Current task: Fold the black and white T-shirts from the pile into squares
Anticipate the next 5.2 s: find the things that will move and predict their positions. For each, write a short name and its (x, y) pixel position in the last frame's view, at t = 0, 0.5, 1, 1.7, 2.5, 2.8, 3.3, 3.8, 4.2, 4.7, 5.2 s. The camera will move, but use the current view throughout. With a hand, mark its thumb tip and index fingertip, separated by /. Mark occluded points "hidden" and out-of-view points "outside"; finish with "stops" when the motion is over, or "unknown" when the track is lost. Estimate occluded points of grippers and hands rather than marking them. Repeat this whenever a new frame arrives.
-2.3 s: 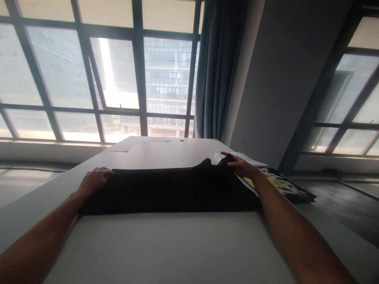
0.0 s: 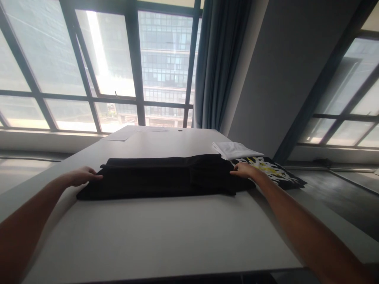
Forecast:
plain black T-shirt: (167, 177) (167, 178) (168, 179) (169, 180) (171, 182) (170, 185) (165, 185) (165, 183) (167, 183) (168, 183) (163, 183)

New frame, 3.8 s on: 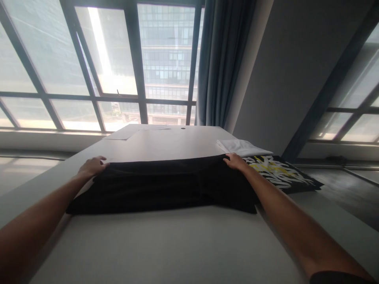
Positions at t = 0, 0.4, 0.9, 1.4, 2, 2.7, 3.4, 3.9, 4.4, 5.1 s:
plain black T-shirt: (167, 184) (169, 184) (169, 184) (165, 184) (167, 181) (180, 175) (181, 200) (167, 170) (172, 170) (183, 179)
left hand: (112, 162)/(108, 160) (134, 171)/(133, 165) (125, 168)/(124, 162) (110, 167)/(107, 167) (179, 149)/(179, 141) (175, 126)/(173, 127) (149, 143)/(152, 141) (169, 139)/(164, 135) (168, 169)/(165, 172) (171, 196)/(179, 185)
right hand: (223, 159)/(225, 155) (203, 167)/(206, 161) (216, 168)/(226, 165) (221, 166)/(224, 161) (195, 150)/(190, 138) (233, 142)/(228, 137) (220, 143)/(211, 137) (192, 135)/(197, 131) (184, 170)/(176, 158) (196, 182)/(187, 177)

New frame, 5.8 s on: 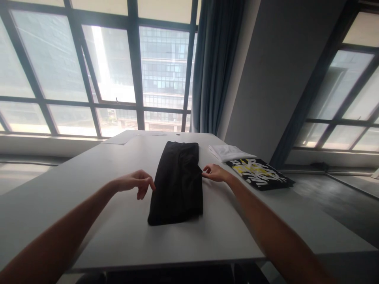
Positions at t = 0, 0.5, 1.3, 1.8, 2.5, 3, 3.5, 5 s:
plain black T-shirt: (178, 181) (179, 180) (184, 187) (184, 186) (183, 183) (183, 169) (184, 168) (187, 182)
left hand: (153, 183)/(154, 191) (159, 196)/(165, 181) (155, 202)/(166, 200) (157, 189)/(167, 190) (157, 199)/(167, 199) (170, 162)/(165, 161) (167, 175)/(165, 170) (168, 175)/(168, 167)
right hand: (198, 174)/(202, 175) (190, 180)/(190, 168) (213, 198)/(199, 178) (212, 191)/(209, 191) (212, 194)/(203, 197) (199, 163)/(201, 166) (203, 172)/(200, 168) (204, 170)/(202, 162)

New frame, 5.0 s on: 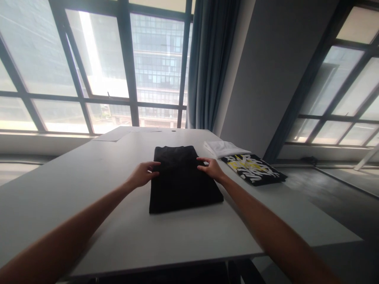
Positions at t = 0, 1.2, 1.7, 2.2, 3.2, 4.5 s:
left hand: (160, 173)/(160, 164) (177, 202)/(184, 186) (160, 174)/(161, 165) (153, 185)/(147, 179) (174, 179)/(175, 178) (169, 162)/(173, 160)
right hand: (198, 166)/(196, 158) (192, 172)/(197, 163) (202, 172)/(195, 164) (215, 181)/(216, 176) (193, 181)/(191, 181) (188, 175)/(189, 159)

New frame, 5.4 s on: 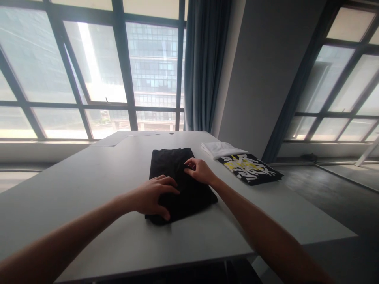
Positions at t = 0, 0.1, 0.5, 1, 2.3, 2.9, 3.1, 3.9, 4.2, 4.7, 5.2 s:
left hand: (170, 214)/(178, 196) (163, 217)/(176, 203) (160, 178)/(164, 179) (168, 175)/(173, 172) (162, 168)/(157, 164) (158, 165)/(147, 157) (160, 176)/(150, 170) (155, 177)/(148, 172) (155, 167)/(152, 165) (163, 162)/(160, 164) (162, 166)/(164, 160)
right hand: (185, 170)/(185, 166) (186, 170)/(185, 165) (175, 205)/(173, 193) (177, 213)/(179, 209) (194, 168)/(196, 172) (197, 170)/(200, 166) (199, 178)/(200, 170) (198, 180)/(202, 172) (189, 169)/(192, 160) stops

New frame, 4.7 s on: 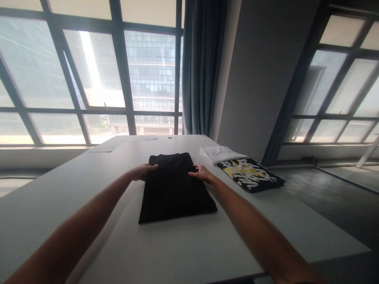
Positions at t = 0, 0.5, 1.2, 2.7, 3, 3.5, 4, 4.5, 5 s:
plain black T-shirt: (175, 188) (175, 189) (175, 189) (175, 187) (174, 186) (169, 164) (168, 176) (168, 179) (170, 180)
left hand: (160, 169)/(157, 171) (158, 173)/(161, 166) (181, 163)/(178, 161) (141, 207)/(153, 197) (145, 200)/(156, 199) (144, 153)/(145, 158) (151, 177)/(149, 168) (147, 185)/(145, 177) (169, 175)/(170, 170)
right hand: (189, 174)/(190, 167) (190, 175)/(190, 165) (190, 172)/(186, 161) (207, 183)/(194, 175) (204, 192)/(195, 190) (192, 153)/(191, 156) (187, 169)/(188, 161) (192, 180)/(191, 173) (169, 174)/(169, 167)

